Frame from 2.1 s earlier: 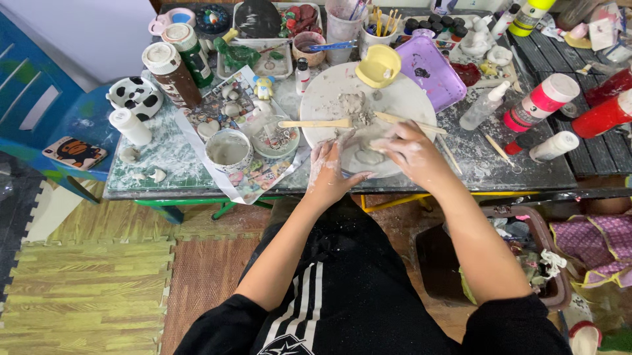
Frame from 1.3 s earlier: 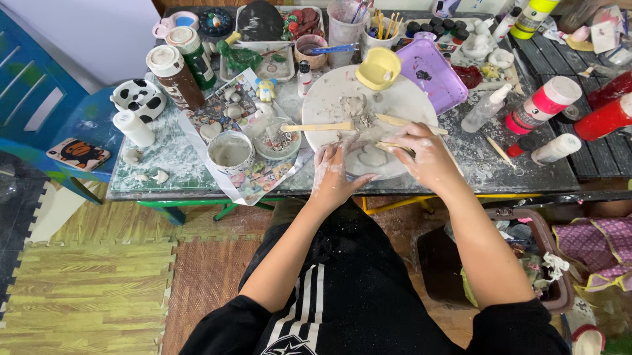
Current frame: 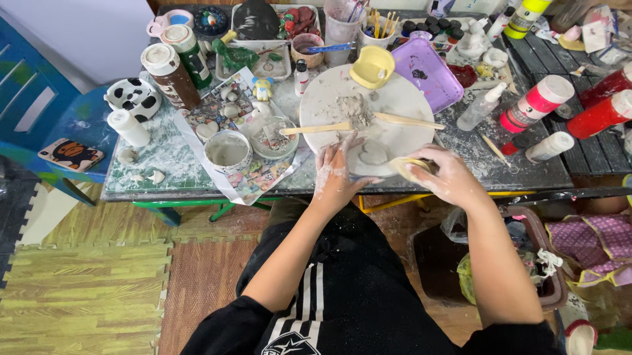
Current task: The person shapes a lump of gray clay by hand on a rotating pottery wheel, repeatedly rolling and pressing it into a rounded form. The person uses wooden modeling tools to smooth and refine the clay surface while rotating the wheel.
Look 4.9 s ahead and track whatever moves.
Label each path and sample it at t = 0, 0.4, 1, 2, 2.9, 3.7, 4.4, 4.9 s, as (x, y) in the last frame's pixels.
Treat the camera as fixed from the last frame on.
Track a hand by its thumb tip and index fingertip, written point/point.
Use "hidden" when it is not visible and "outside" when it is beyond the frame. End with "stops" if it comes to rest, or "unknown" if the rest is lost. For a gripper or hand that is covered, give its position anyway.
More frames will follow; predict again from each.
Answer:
clay-stained yellow sponge: (408, 168) (395, 173) (411, 169) (412, 161) (412, 169) (433, 150) (403, 135) (401, 140)
left hand: (377, 182)/(352, 132) (369, 185)/(353, 133) (377, 190)/(362, 139) (393, 192)/(363, 144) (374, 185)/(353, 137) (373, 187)/(362, 147) (390, 193)/(388, 176) (386, 192)/(388, 174)
right hand: (411, 169)/(412, 159) (400, 180)/(386, 169) (414, 173)/(403, 163) (412, 166)/(404, 159) (414, 164)/(415, 153) (441, 153)/(438, 142) (406, 144)/(399, 139) (410, 140)/(396, 143)

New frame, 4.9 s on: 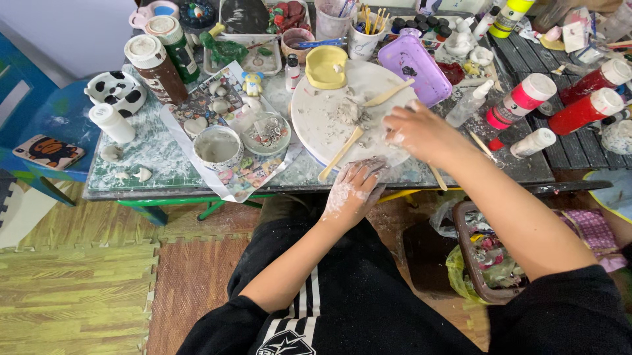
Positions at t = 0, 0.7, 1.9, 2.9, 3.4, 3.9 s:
clay-stained yellow sponge: (394, 138) (392, 140) (423, 148) (403, 161) (390, 163) (379, 165)
left hand: (380, 190)/(382, 171) (376, 189)/(376, 169) (362, 177)/(363, 167) (338, 162)/(329, 137) stops
right hand: (403, 138)/(389, 141) (398, 143)/(393, 140) (431, 157)/(423, 149) (400, 154)/(400, 145) (384, 170)/(388, 161) (387, 175)/(383, 170)

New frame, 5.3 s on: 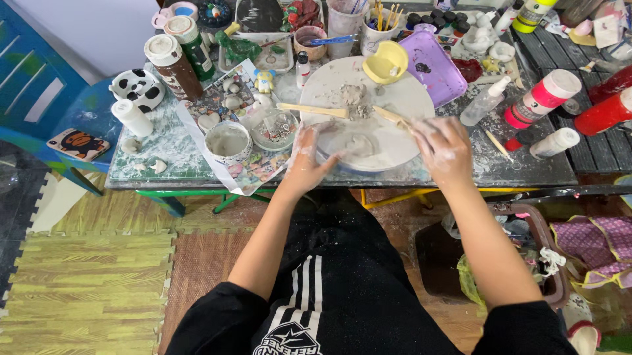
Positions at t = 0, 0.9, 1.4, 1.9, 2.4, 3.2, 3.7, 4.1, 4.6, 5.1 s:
clay-stained yellow sponge: (412, 128) (399, 132) (364, 144) (356, 140) (353, 144) (378, 144) (383, 136) (382, 160) (385, 158) (371, 164)
left hand: (340, 156)/(332, 124) (361, 170)/(339, 123) (352, 169)/(317, 121) (352, 173)/(314, 124) (352, 174)/(319, 125) stops
right hand: (414, 133)/(416, 122) (404, 141)/(405, 127) (379, 148)/(371, 139) (369, 143)/(358, 136) (369, 146)/(361, 139) (394, 147)/(383, 138) (396, 142)/(387, 135) (393, 154)/(382, 151) (405, 167)/(386, 157) (389, 170)/(372, 160)

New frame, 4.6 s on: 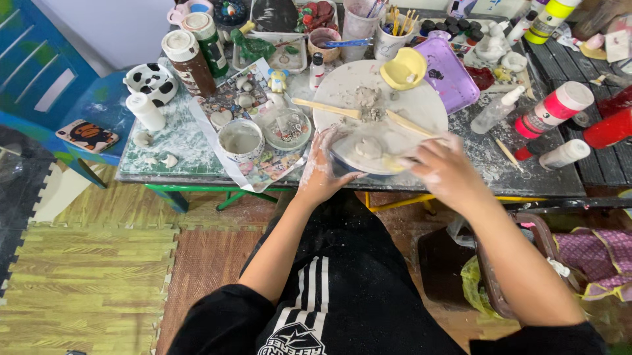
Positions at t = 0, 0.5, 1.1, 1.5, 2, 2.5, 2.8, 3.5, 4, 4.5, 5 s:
gray clay heart: (368, 148) (368, 148) (368, 148) (368, 148) (368, 148) (368, 148) (373, 151) (381, 159) (394, 171) (402, 187) (401, 189)
clay-stained yellow sponge: (398, 163) (384, 167) (376, 156) (380, 132) (410, 128) (422, 135) stops
left hand: (360, 176)/(335, 126) (361, 176)/(336, 127) (363, 178)/(339, 128) (363, 178)/(340, 129) (374, 175)/(345, 130) (393, 166)/(360, 125) (394, 166)/(365, 125) (398, 175)/(368, 129) (397, 192)/(391, 139) (402, 204)/(392, 159) (401, 206)/(390, 160)
right hand: (418, 172)/(399, 161) (400, 174)/(384, 163) (390, 159)/(376, 153) (389, 139)/(380, 132) (412, 137)/(422, 110) (441, 166)/(459, 147) (440, 172)/(458, 156) (418, 190)/(432, 178) (424, 196)/(435, 179) (429, 203)/(426, 177) (424, 203)/(429, 178)

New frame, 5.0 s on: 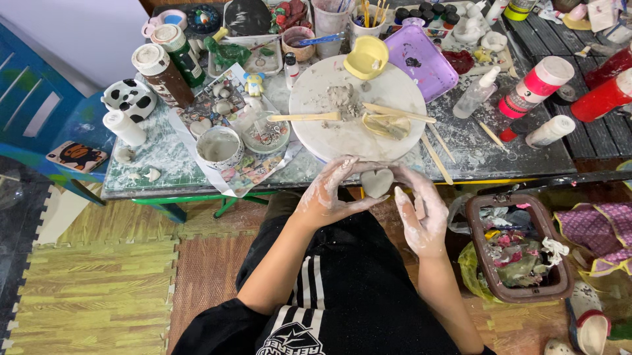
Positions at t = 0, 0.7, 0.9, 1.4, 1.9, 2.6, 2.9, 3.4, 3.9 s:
gray clay heart: (377, 182) (376, 157) (384, 160) (381, 183) (378, 175) (414, 182) (409, 177) (369, 161) (354, 150)
left hand: (379, 199)/(355, 155) (363, 182)/(370, 145) (367, 185)/(381, 148) (354, 199)/(375, 173) (365, 183)/(374, 165) (377, 207)/(365, 165) (394, 205)/(394, 176) (352, 167)/(346, 142) (357, 173)/(348, 136)
right hand: (399, 193)/(402, 168) (365, 179)/(392, 145) (369, 173)/(393, 151) (360, 191)/(386, 158) (362, 183)/(385, 156) (432, 196)/(389, 167) (413, 189)/(387, 168) (410, 172)/(368, 169) (410, 152)/(418, 136)

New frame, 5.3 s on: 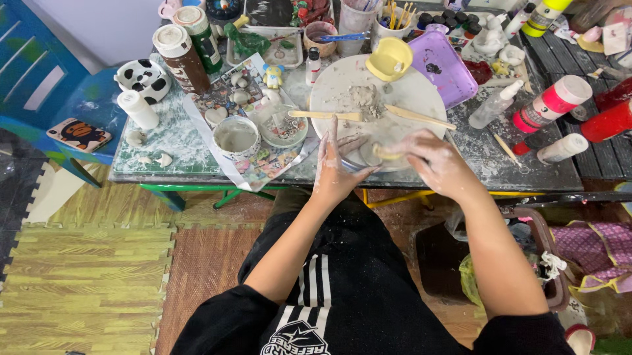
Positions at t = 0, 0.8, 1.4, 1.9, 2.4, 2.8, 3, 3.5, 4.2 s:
clay-stained yellow sponge: (387, 153) (379, 165) (373, 157) (383, 167) (384, 156) (384, 157) (381, 153) (378, 169) (386, 148)
right hand: (406, 160)/(387, 151) (398, 164)/(378, 158) (391, 164)/(369, 161) (406, 168)/(385, 165) (405, 164)/(387, 158) (402, 165)/(384, 160) (396, 163)/(377, 155) (396, 170)/(377, 168) (397, 159)/(381, 149)

